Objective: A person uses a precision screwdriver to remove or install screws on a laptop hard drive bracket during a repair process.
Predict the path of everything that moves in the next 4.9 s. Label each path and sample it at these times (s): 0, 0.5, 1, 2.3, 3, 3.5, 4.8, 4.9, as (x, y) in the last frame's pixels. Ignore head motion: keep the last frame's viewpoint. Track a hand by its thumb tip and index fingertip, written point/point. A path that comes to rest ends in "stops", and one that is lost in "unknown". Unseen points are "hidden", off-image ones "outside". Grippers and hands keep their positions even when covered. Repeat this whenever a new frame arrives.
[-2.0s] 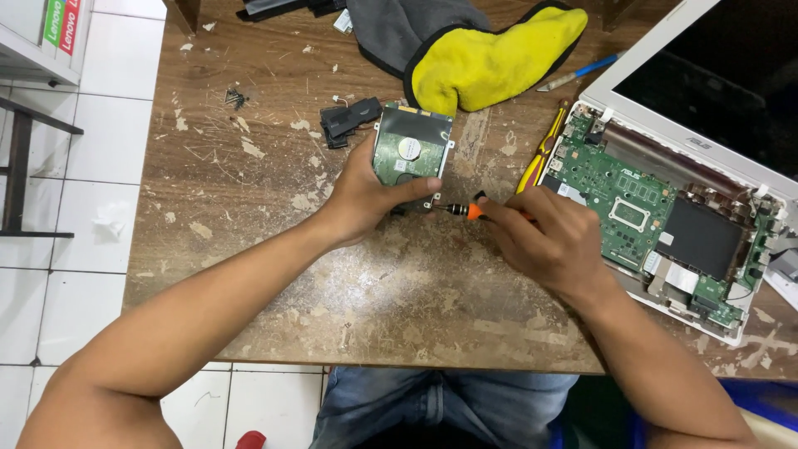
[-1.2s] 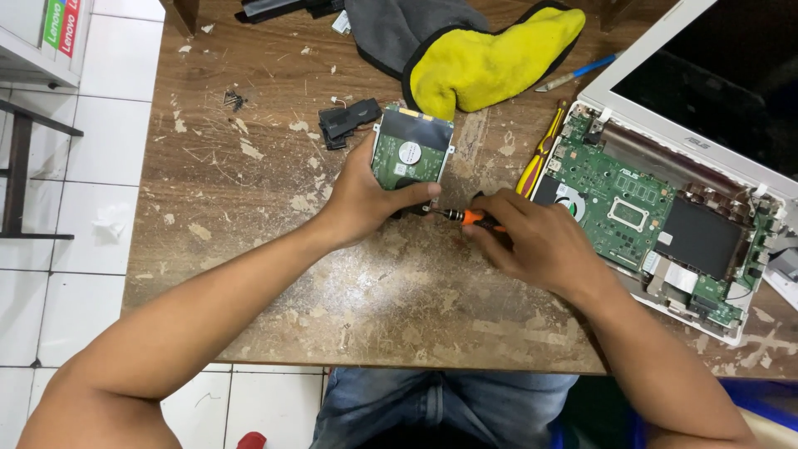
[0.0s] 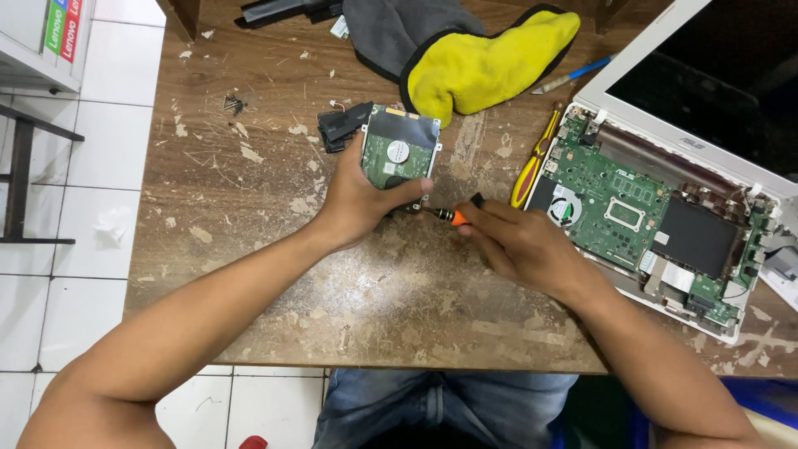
left hand: (431, 182)/(399, 140) (431, 181)/(403, 140) (430, 180)/(404, 147) (429, 207)/(418, 147) (426, 194)/(405, 143) (434, 203)/(409, 152) (431, 188)/(409, 144) (434, 184)/(411, 142)
right hand: (464, 228)/(455, 214) (463, 229)/(456, 211) (464, 226)/(458, 206) (463, 226)/(466, 209) (474, 222)/(461, 208) (464, 224)/(453, 211) (476, 215)/(468, 207) (467, 221)/(471, 204)

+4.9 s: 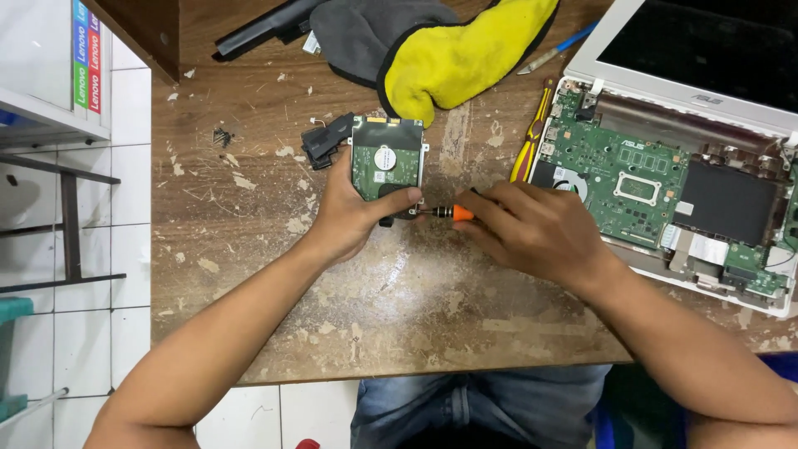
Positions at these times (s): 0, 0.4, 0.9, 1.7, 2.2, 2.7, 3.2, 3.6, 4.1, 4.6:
orange and black precision screwdriver: (463, 213) (460, 215) (459, 215) (459, 221) (457, 214) (453, 224) (455, 218) (455, 229) (456, 221) (459, 211)
left hand: (420, 188)/(393, 148) (415, 187)/(388, 148) (411, 185)/(388, 147) (416, 199)/(386, 154) (415, 185)/(387, 145) (415, 193)/(386, 148) (414, 188)/(385, 150) (423, 209)/(394, 168) (399, 182)/(381, 143) (409, 171)/(387, 146)
right hand: (460, 221)/(462, 203) (463, 220)/(470, 210) (460, 222)/(465, 211) (464, 228)/(463, 221) (463, 220)/(458, 206) (451, 233)/(436, 219) (458, 227)/(451, 212) (457, 234)/(440, 223) (457, 229)/(450, 213) (461, 218)/(455, 203)

